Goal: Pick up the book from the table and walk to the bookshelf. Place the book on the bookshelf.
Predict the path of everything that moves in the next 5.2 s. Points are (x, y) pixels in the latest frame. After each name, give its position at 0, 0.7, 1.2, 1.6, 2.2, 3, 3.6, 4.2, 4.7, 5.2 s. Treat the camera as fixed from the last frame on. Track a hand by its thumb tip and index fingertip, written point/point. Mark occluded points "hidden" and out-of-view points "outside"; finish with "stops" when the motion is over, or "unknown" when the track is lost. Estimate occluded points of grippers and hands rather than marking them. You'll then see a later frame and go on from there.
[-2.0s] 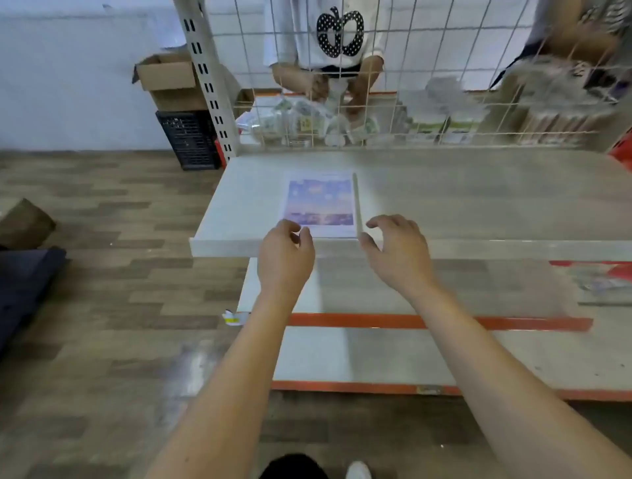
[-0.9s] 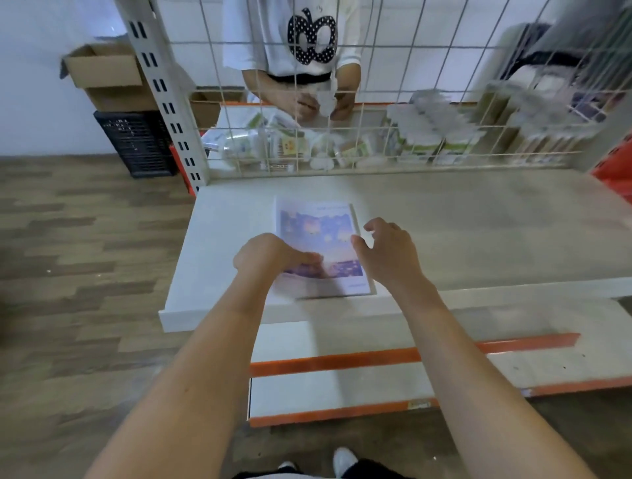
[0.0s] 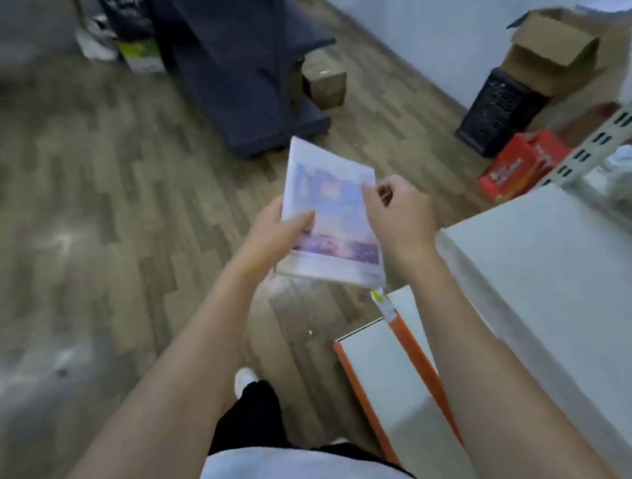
small notebook with purple lantern cover: (331, 214) (126, 235) (94, 169) (83, 127) (28, 68) (79, 16) outside outside outside outside
left hand: (310, 216)/(311, 209) (114, 235)/(118, 237) (81, 168)/(84, 173) (70, 127)/(72, 134) (19, 67)/(20, 75) (72, 15)/(72, 23) outside/(99, 2) outside outside outside
right hand: (367, 178)/(373, 196) (192, 218)/(201, 224) (168, 162)/(184, 169) (137, 122)/(152, 133) (84, 67)/(96, 74) (120, 17)/(128, 22) (136, 5)/(145, 12) outside outside outside

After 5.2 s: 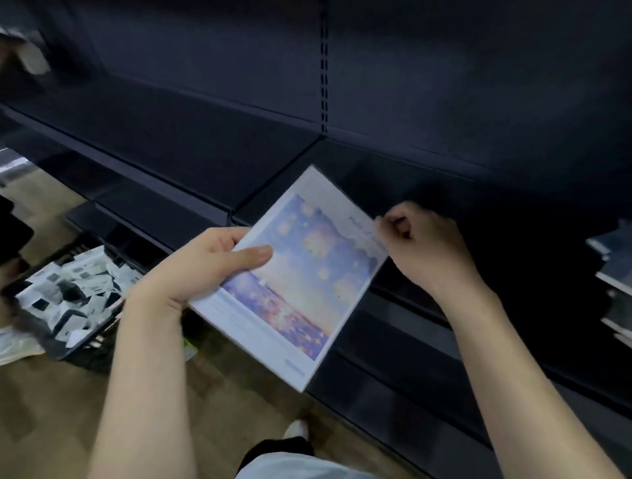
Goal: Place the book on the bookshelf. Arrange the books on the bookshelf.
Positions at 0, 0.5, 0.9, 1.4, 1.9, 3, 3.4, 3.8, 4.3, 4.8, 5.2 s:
small notebook with purple lantern cover: (291, 277) (317, 156) (329, 163) (332, 170) (330, 167) (374, 157) stops
left hand: (278, 256)/(287, 247) (299, 141)/(305, 146) (315, 151)/(312, 162) (310, 150)/(294, 161) (329, 156)/(320, 141) outside outside outside outside outside outside
right hand: (377, 214)/(382, 223) (380, 183)/(391, 183) (386, 187)/(399, 188) (382, 196)/(402, 194) (381, 199)/(404, 191) outside outside outside outside outside outside

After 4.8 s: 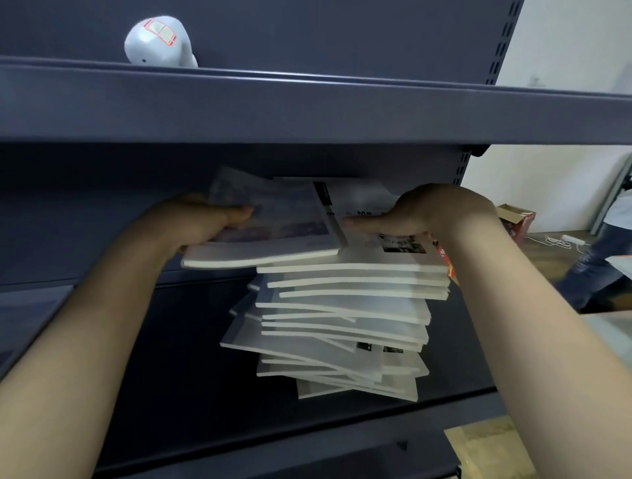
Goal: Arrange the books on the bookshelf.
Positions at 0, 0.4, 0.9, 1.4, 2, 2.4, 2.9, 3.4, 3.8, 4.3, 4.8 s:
small notebook with purple lantern cover: (272, 220) (269, 222) (256, 225) (143, 278) outside (6, 337) (15, 340) (19, 336) (18, 335) outside outside
large white Time & Memory notebook with two corner photos: (360, 229) (358, 229) (348, 220) (228, 268) (90, 319) (89, 329) (126, 350) (135, 348) (133, 348) (147, 368) (147, 368)
left hand: (257, 205)/(241, 216) (257, 206)/(243, 218) (241, 207)/(231, 217) (89, 252)/(93, 258) outside outside outside outside outside (25, 265)/(24, 273) (246, 192)/(225, 214)
right hand: (343, 219)/(402, 230) (345, 218)/(396, 242) (355, 209)/(386, 206) (232, 202)/(236, 181) (96, 277)/(110, 280) (90, 289)/(109, 285) (140, 329)/(156, 337) (148, 336)/(187, 328) (142, 333)/(167, 327) (110, 258)/(139, 256) (311, 214)/(321, 223)

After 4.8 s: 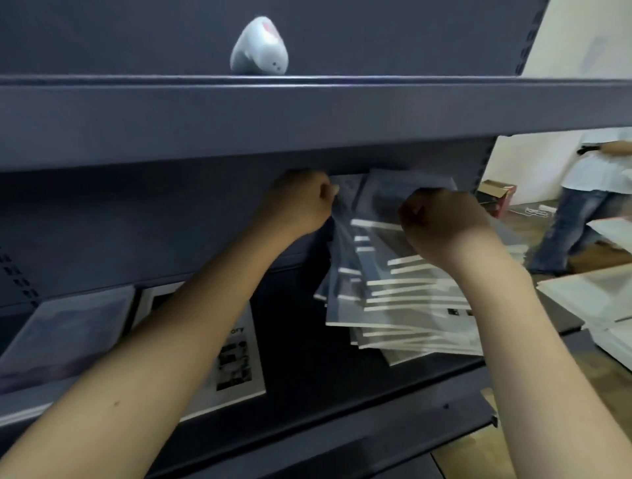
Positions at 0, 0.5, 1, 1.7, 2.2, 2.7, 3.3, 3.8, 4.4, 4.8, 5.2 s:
small notebook with blue sky cover: (395, 198) (394, 208) (335, 217) (318, 229) (286, 231) (165, 298) (49, 366) (58, 361) (85, 329) (91, 337) (90, 323)
large white Time & Memory notebook with photo collage: (499, 235) (499, 235) (499, 235) (446, 217) (437, 227) (319, 287) (184, 343) (175, 351) (173, 350) (177, 347) (177, 347)
left hand: (335, 183)/(317, 206) (420, 198)/(365, 191) (353, 201)/(313, 202) (330, 214)/(323, 218) (295, 207)/(280, 205) (133, 274)/(124, 270) outside outside (7, 319)/(14, 323) (19, 331)/(9, 362) (12, 325)/(1, 343)
right hand: (406, 200)/(407, 207) (455, 198)/(461, 198) (432, 194)/(452, 204) (423, 198)/(467, 214) (427, 198)/(441, 196) (316, 221)/(322, 222) (226, 295)/(228, 293) (227, 318)/(250, 312) (228, 319)/(252, 314) (228, 318)/(247, 311) (224, 316)/(243, 306)

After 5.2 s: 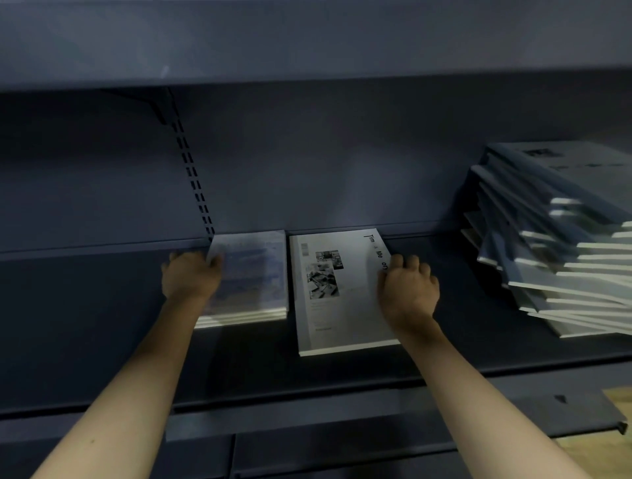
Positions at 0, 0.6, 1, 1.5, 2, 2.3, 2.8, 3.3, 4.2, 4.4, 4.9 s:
large white Time & Memory notebook with two small photos: (573, 173) (573, 173) (573, 173) (566, 197) (555, 194) (556, 198) (518, 208) (486, 224) (317, 268) (330, 271) (347, 287)
small notebook with blue sky cover: hidden hidden hidden hidden hidden hidden outside (601, 177) (435, 201) (433, 211) (441, 231)
left hand: (217, 251)/(204, 265) (414, 187)/(396, 212) (559, 153)/(528, 183) (629, 172)/(539, 174) (609, 175)/(530, 180) (598, 172)/(547, 186) (572, 176)/(515, 176) (520, 196)/(459, 193) (284, 241)/(285, 233) (296, 243)/(295, 236) (319, 262)/(308, 264)
right hand: (386, 266)/(397, 261) (504, 179)/(506, 172) outside outside outside outside outside (600, 175)/(629, 178) (459, 173)/(456, 176) (455, 188)/(453, 186) (457, 207)/(453, 202)

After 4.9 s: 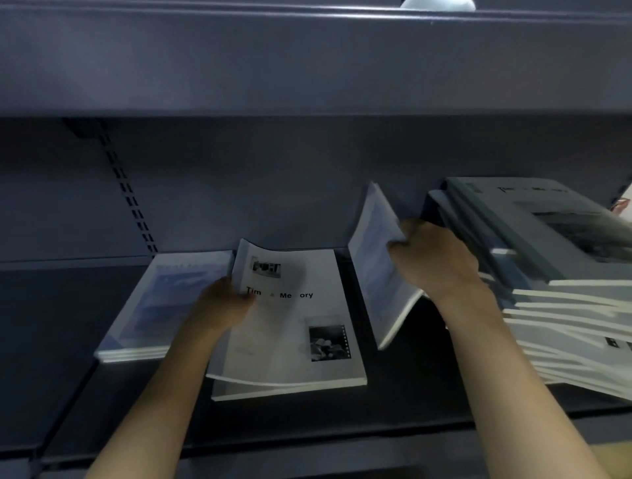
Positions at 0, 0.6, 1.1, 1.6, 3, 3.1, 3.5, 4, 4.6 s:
small notebook with blue sky cover: (382, 264) (351, 252) (207, 273) (167, 296) (234, 284) stops
large white Time & Memory notebook with landscape photo: (553, 227) (553, 227) (553, 227) (553, 227) (553, 227) (553, 227) (597, 234) (591, 236) (505, 235)
left hand: (255, 290)/(247, 291) (245, 272)/(223, 300) (127, 293)/(111, 323) (114, 302)/(99, 324) (478, 206)/(461, 218) (508, 194)/(478, 210) (566, 226)/(497, 219) (548, 221)/(495, 209) (441, 219)/(433, 200)
right hand: (397, 239)/(396, 232) (364, 221)/(377, 223) (230, 243)/(237, 255) (204, 282)/(221, 284) (588, 225)/(574, 232) (601, 225)/(582, 227) outside/(616, 211) outside/(628, 211) (563, 204)/(593, 230)

